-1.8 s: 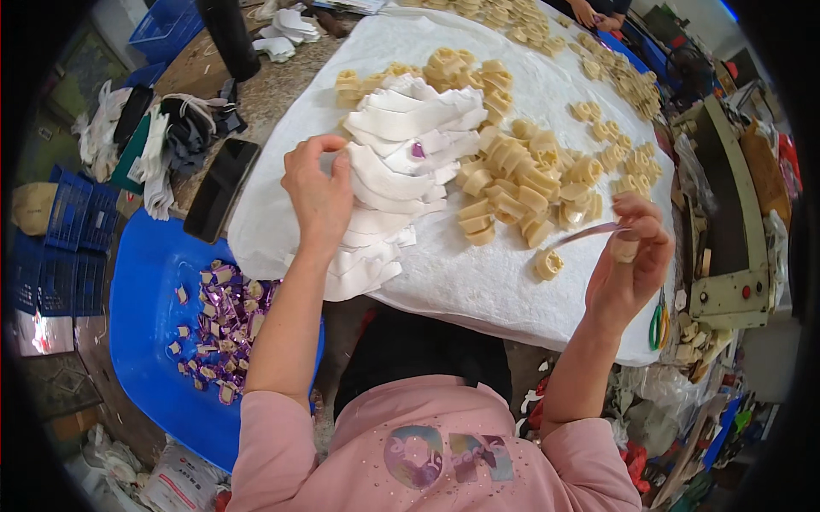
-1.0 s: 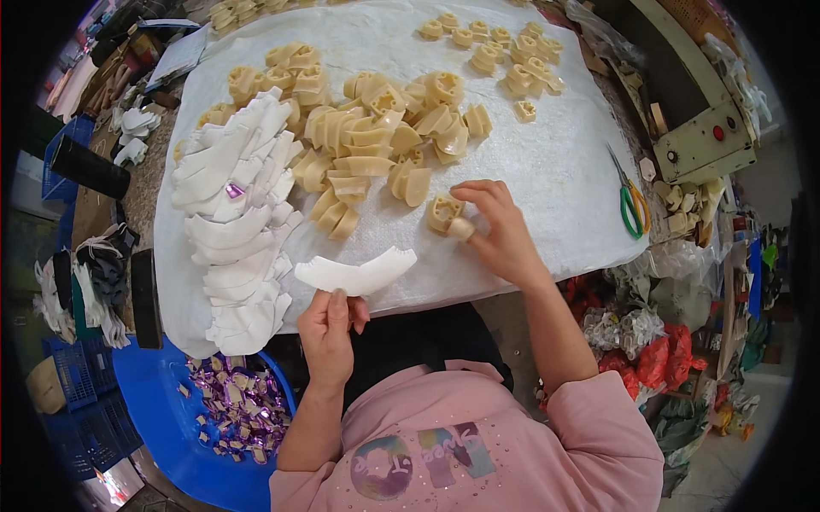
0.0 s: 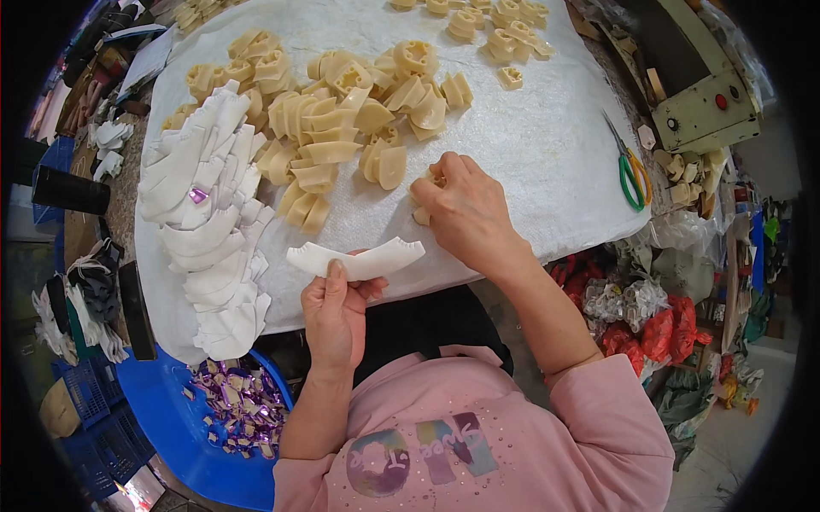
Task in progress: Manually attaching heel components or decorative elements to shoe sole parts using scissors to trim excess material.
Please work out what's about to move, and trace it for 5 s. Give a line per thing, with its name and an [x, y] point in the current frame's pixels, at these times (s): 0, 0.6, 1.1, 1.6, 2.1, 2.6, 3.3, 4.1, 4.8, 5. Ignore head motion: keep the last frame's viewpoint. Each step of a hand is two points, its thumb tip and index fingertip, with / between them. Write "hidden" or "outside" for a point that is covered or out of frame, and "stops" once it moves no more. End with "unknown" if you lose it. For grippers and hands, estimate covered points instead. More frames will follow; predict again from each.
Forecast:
white-backed purple foil strip: [356, 262] [351, 266] [350, 275] [327, 279] [322, 298] [323, 298] [345, 296] [358, 298] [371, 301] [383, 304]
beige plastic heel block: [428, 195] [468, 192] [468, 183] [381, 297] [364, 309] [357, 301] [356, 288] [372, 312] [359, 326] [380, 324]
beige plastic heel block: hidden [450, 202] [430, 165] stops
left hand: [331, 265]/[364, 255] [329, 267]/[354, 243] [331, 276]/[354, 254] [323, 286]/[347, 254] [321, 304]/[355, 264] [319, 312]/[341, 267] [344, 310]/[340, 287] [378, 310]/[364, 310] [363, 333]/[354, 337] [373, 336]/[372, 335]
right hand: [435, 208]/[428, 196] [478, 212]/[463, 179] [469, 197]/[470, 172] [398, 289]/[385, 270] [383, 296]/[365, 293] [374, 295]/[363, 290] [388, 299]/[376, 297] [401, 320]/[378, 320] [402, 293]/[382, 280] [414, 287]/[393, 291]

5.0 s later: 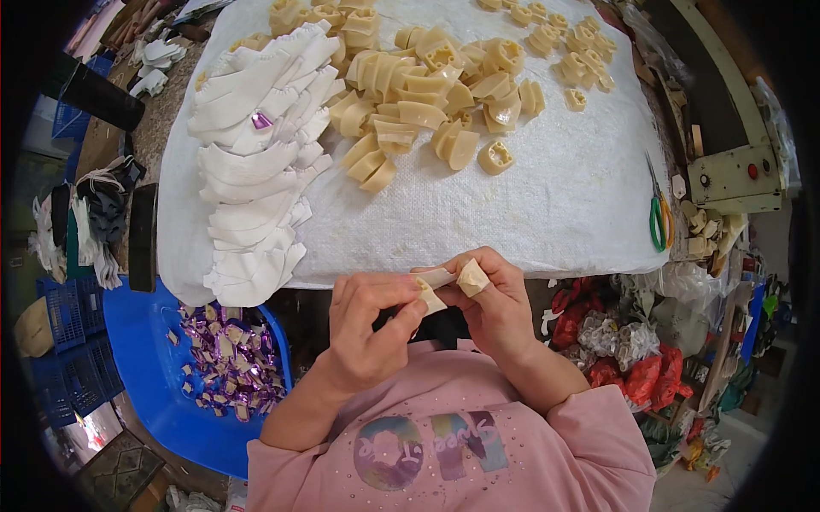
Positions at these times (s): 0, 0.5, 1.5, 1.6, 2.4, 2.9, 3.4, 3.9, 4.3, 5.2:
white-backed purple foil strip: [433, 278] [416, 265] [404, 274] [404, 270] [423, 282] [417, 262] [422, 277] [408, 260] [402, 256] [420, 297]
beige plastic heel block: [427, 297] [418, 274] [424, 272] [426, 271] [441, 281] [424, 281] [431, 292] [415, 268] [417, 262] [421, 280]
left hand: [414, 308]/[420, 306] [402, 285]/[408, 282] [423, 275]/[412, 261] [422, 273]/[413, 259] [442, 312]/[434, 294] [412, 280]/[419, 232] [419, 295]/[418, 227] [401, 268]/[398, 217] [361, 270]/[403, 204] [431, 286]/[430, 246]
right hand: [468, 267]/[443, 267] [445, 270]/[419, 263] [433, 275]/[426, 258] [435, 272]/[435, 257] [446, 295]/[436, 228] [432, 289]/[428, 246] [420, 285]/[404, 278] [425, 270]/[403, 240] [446, 256]/[440, 230] [433, 260]/[436, 261]

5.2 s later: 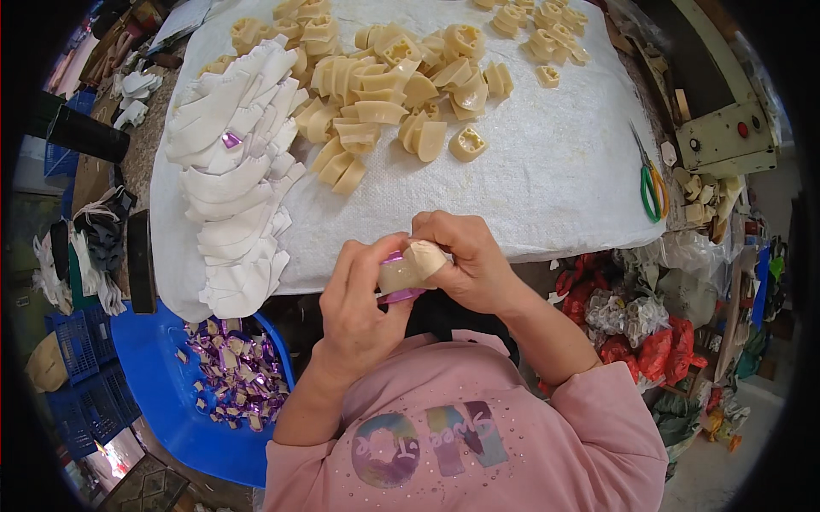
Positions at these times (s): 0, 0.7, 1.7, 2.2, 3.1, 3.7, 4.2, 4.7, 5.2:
white-backed purple foil strip: [400, 292] [394, 253] [206, 353] hidden hidden hidden hidden hidden hidden
beige plastic heel block: [398, 275] [397, 271] [208, 357] hidden hidden hidden hidden hidden hidden
beige plastic heel block: [468, 143] [468, 143] [468, 143] [468, 143] [468, 143] [487, 166] [473, 197] [408, 263] [398, 273]
white-backed purple foil strip: [224, 186] [224, 186] [224, 186] [222, 175] [340, 272] [358, 236] [355, 242] [352, 251] [349, 257]
left hand: [411, 280]/[402, 240] [416, 259]/[380, 248] [218, 348]/[190, 347] [260, 278]/[253, 255] [331, 271]/[372, 232] [340, 238]/[366, 209] [331, 238]/[367, 219] [344, 255]/[382, 229] [345, 272]/[385, 239]
right hand: [408, 254]/[413, 255] [416, 239]/[390, 245] [301, 186]/[266, 164] [280, 169]/[258, 150] [403, 279]/[385, 271] [502, 183]/[490, 163] [492, 200]/[481, 185] [420, 265]/[421, 237] [405, 265]/[402, 256]

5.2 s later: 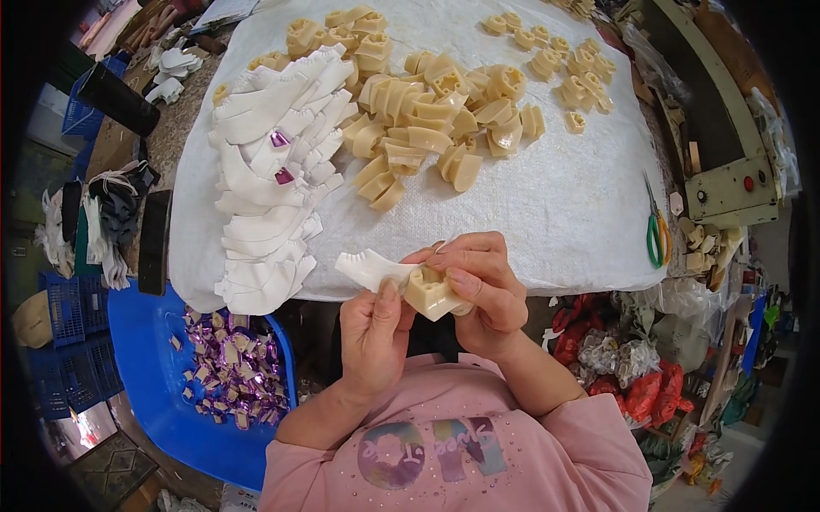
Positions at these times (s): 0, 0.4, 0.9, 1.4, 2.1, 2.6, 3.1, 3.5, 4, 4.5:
beige plastic heel block: [432, 292] [418, 281] [413, 270] [430, 282] [388, 266] [429, 303] [427, 288] [429, 301] [427, 285] [431, 283]
white-backed purple foil strip: [387, 271] [383, 267] [395, 275] [417, 281] [393, 245] [440, 283] [423, 276] [414, 294] [409, 283] [443, 286]
left hand: [381, 285]/[418, 258] [379, 289]/[406, 254] [389, 279]/[394, 261] [413, 283]/[409, 269] [381, 287]/[385, 284] [415, 314]/[417, 313] [411, 302]/[413, 300] [420, 307]/[418, 307] [424, 286]/[417, 277] [428, 295]/[424, 291]
right hand: [435, 285]/[442, 276] [426, 285]/[435, 273] [435, 292]/[428, 281] [435, 295]/[430, 282] [430, 295]/[429, 276] [474, 284]/[447, 275] [450, 284]/[431, 275] [430, 294]/[418, 260] [435, 284]/[434, 269] [448, 289]/[443, 270]

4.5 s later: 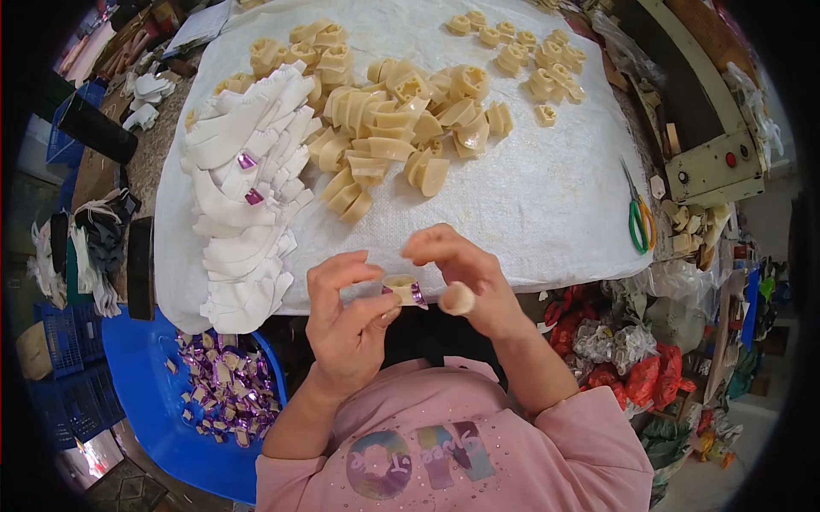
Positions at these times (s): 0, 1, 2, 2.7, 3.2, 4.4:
beige plastic heel block: [402, 291] [412, 321] [385, 294] [392, 281] [395, 300] [282, 300]
white-backed purple foil strip: [415, 293] [419, 341] [380, 277] [393, 279] [396, 316] [281, 289]
left hand: [402, 303]/[397, 299] [383, 317]/[384, 250] [386, 309]/[362, 240] [411, 314]/[369, 252] [402, 313]/[396, 272] [299, 300]/[261, 287]
right hand: [420, 296]/[415, 277] [389, 292]/[382, 299] [406, 289]/[367, 264] [404, 283]/[401, 265] [404, 282]/[406, 283] [343, 263]/[330, 233]

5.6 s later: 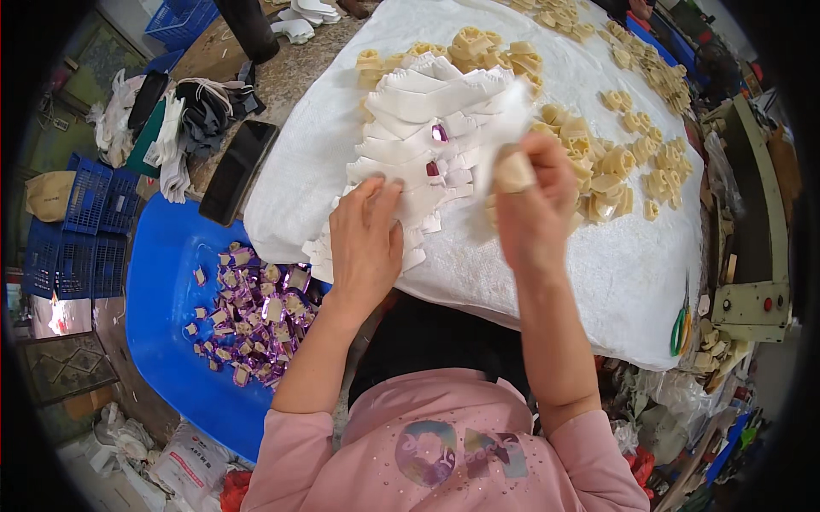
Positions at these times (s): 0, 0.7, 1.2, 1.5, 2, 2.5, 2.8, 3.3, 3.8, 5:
white-backed purple foil strip: [504, 134] [495, 271] [494, 277] [492, 270] [511, 283] [515, 296] [508, 289] [509, 298] [523, 308] [544, 310]
beige plastic heel block: hidden [563, 222] [561, 248] [559, 264] [545, 316] [537, 319] [524, 305] [518, 298] [525, 311] [522, 331]
left hand: [389, 226]/[396, 184] [477, 264]/[495, 256] [481, 270]/[496, 262] [476, 266]/[496, 254] [493, 282]/[512, 270] [507, 304]/[526, 291] [495, 299]/[514, 283] [496, 304]/[502, 288] [511, 312]/[513, 295] [508, 335]/[519, 337]
right hand: [490, 167]/[496, 157] [564, 228]/[581, 214] [554, 261]/[566, 247] [560, 275]/[567, 243] [539, 323]/[569, 306] [536, 319]/[559, 312] [530, 310]/[544, 300] [527, 325]/[529, 316] [522, 322]/[528, 311] [554, 319]/[538, 304]

